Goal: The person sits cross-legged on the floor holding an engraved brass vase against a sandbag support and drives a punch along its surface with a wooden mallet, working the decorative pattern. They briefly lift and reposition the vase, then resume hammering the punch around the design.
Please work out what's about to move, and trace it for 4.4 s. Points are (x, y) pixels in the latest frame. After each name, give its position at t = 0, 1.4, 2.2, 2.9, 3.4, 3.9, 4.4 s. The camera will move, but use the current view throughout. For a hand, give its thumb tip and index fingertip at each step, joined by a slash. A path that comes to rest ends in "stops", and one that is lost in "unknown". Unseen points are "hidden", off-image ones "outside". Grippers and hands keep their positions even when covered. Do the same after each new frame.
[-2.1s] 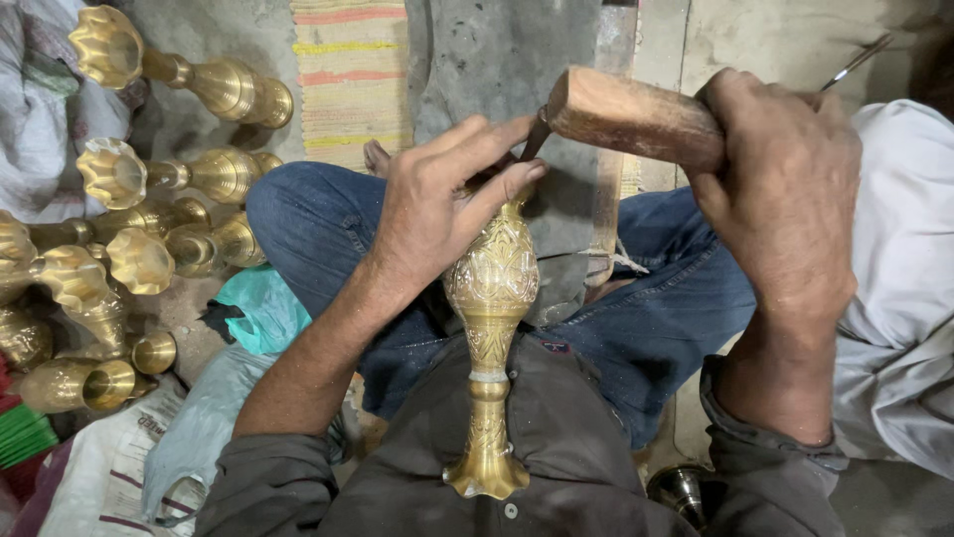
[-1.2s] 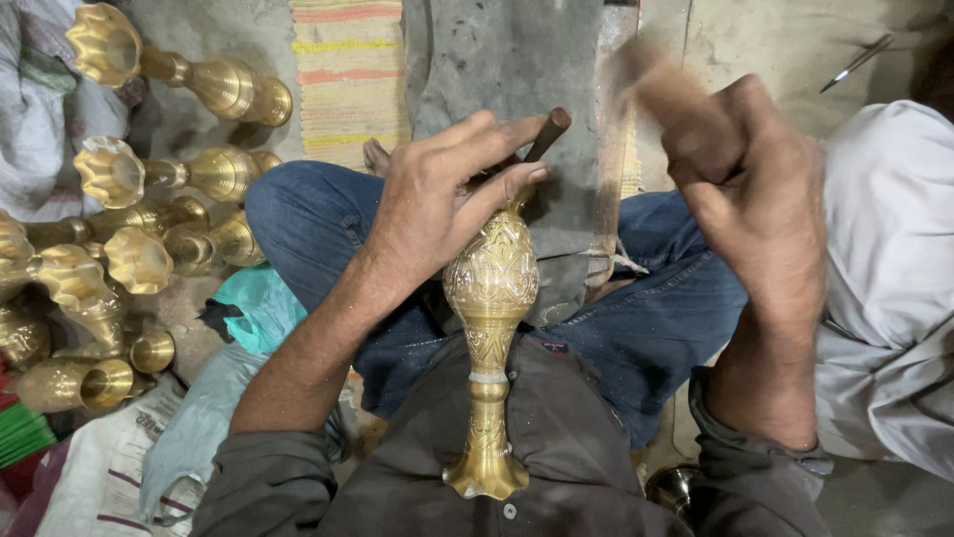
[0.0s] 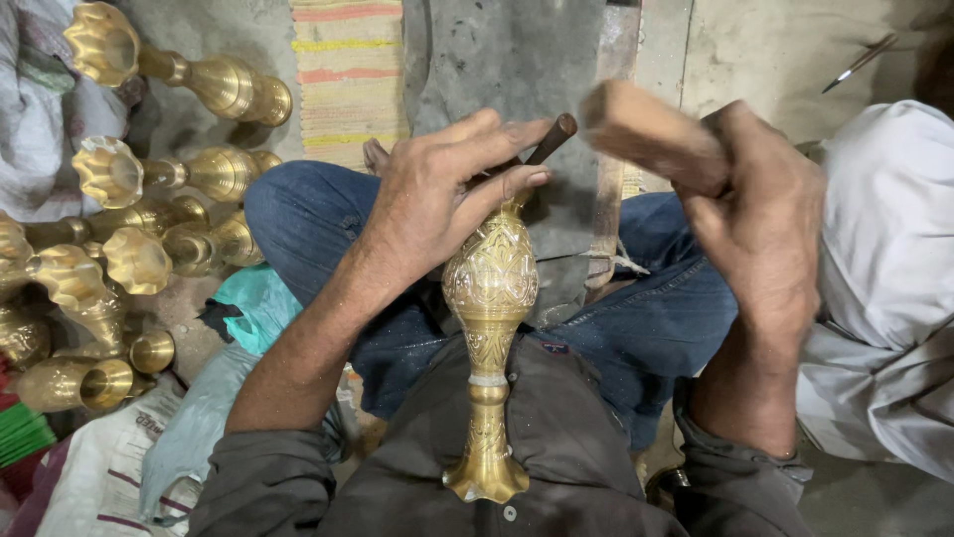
engraved brass vase: (489, 324) (507, 337) (493, 349) stops
wooden mallet: (678, 146) (580, 265) (652, 210) (652, 124) (699, 110) (668, 133) (669, 150)
dark metal punch: (543, 151) (475, 173) (465, 188) (529, 180) stops
left hand: (539, 182)/(546, 122) (492, 187)/(489, 144) (484, 200)/(467, 152) (529, 213)/(528, 163) stops
right hand: (677, 161)/(710, 148) (545, 311)/(571, 237) (610, 242)/(627, 207) (648, 133)/(677, 91) (655, 137)/(708, 108) (692, 155)/(704, 129) (685, 156)/(716, 144)

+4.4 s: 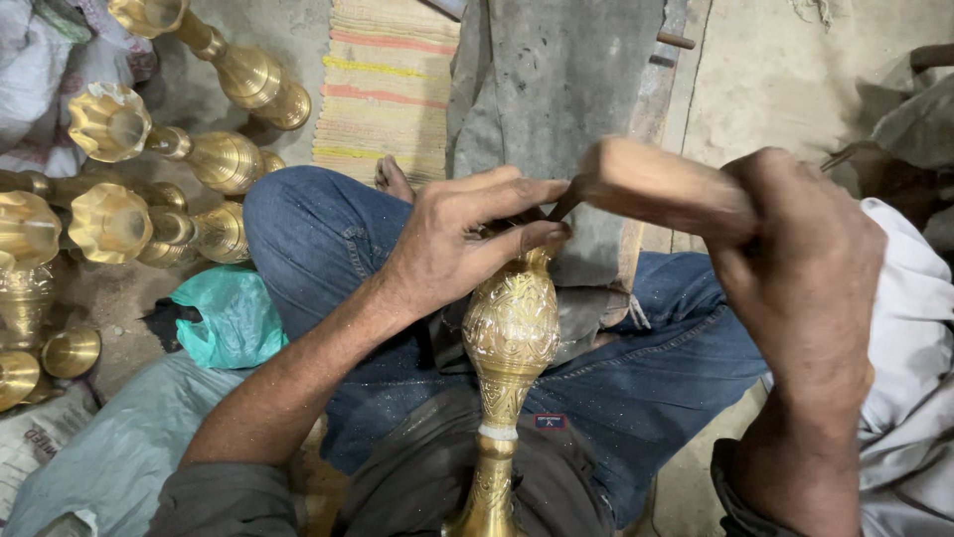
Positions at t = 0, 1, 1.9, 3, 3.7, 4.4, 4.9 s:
wooden mallet: (693, 198) (687, 205) (698, 216) (704, 214) (676, 166) (677, 177) (838, 126)
dark metal punch: (559, 210) (557, 213) (558, 216) (552, 219) (522, 190) (543, 207) (537, 208)
left hand: (553, 239)/(562, 190) (543, 238)/(562, 192) (541, 241)/(565, 190) (534, 244)/(561, 194) (521, 215)/(526, 163) (532, 227)/(542, 179) (532, 231)/(544, 179)
right hand: (705, 207)/(741, 195) (710, 231)/(740, 212) (720, 228)/(745, 205) (710, 229)/(739, 201) (681, 184)/(707, 140) (706, 176)/(744, 156) (699, 155)/(740, 141)

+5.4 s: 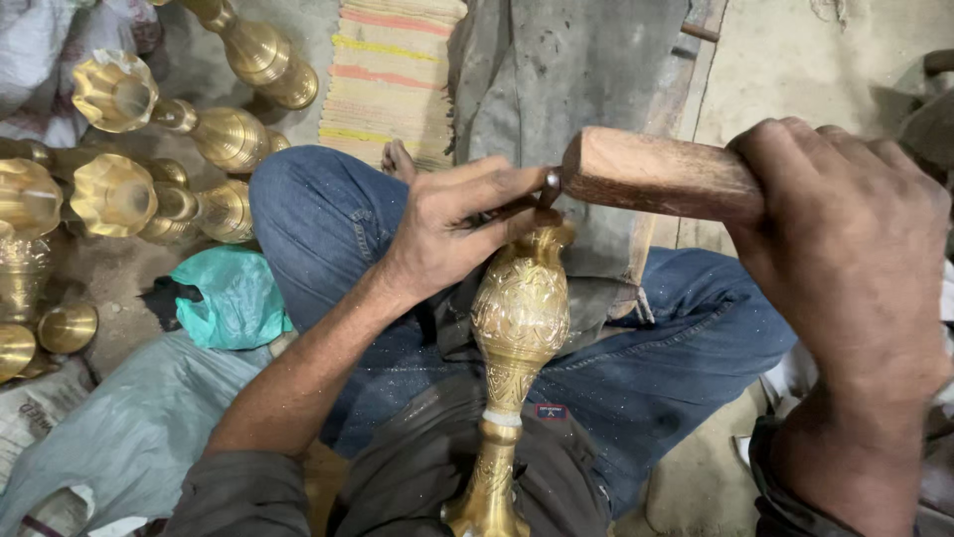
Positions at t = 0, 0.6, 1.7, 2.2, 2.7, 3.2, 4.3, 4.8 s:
wooden mallet: (693, 179) (693, 193) (546, 433) (673, 172) (693, 149) (722, 140) (710, 166) (683, 189)
left hand: (543, 218)/(560, 166) (527, 213)/(541, 170) (555, 232)/(561, 170) (544, 233)/(545, 190) (543, 229)/(543, 179) (552, 231)/(553, 174) stops
right hand: (741, 190)/(766, 185) (707, 203)/(736, 186) (527, 481)/(485, 468) (687, 194)/(718, 141) (711, 196)/(737, 165) (700, 183)/(742, 162) (703, 208)/(739, 180) (710, 214)/(731, 182)

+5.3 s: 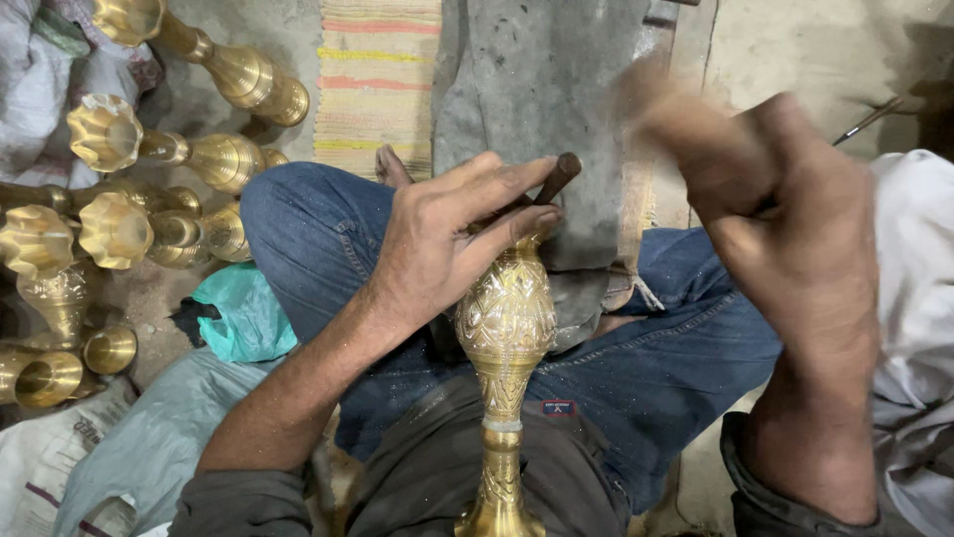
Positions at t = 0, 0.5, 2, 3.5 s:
wooden mallet: (713, 149) (695, 150) (676, 190) (653, 161)
dark metal punch: (547, 191) (549, 192) (546, 201) (519, 200)
left hand: (545, 224)/(545, 159) (543, 222)/(550, 159) (536, 230)/(554, 166) (516, 218)/(515, 169)
right hand: (685, 182)/(734, 151) (692, 193)/(724, 167) (693, 205)/(733, 169) (709, 165)/(736, 133)

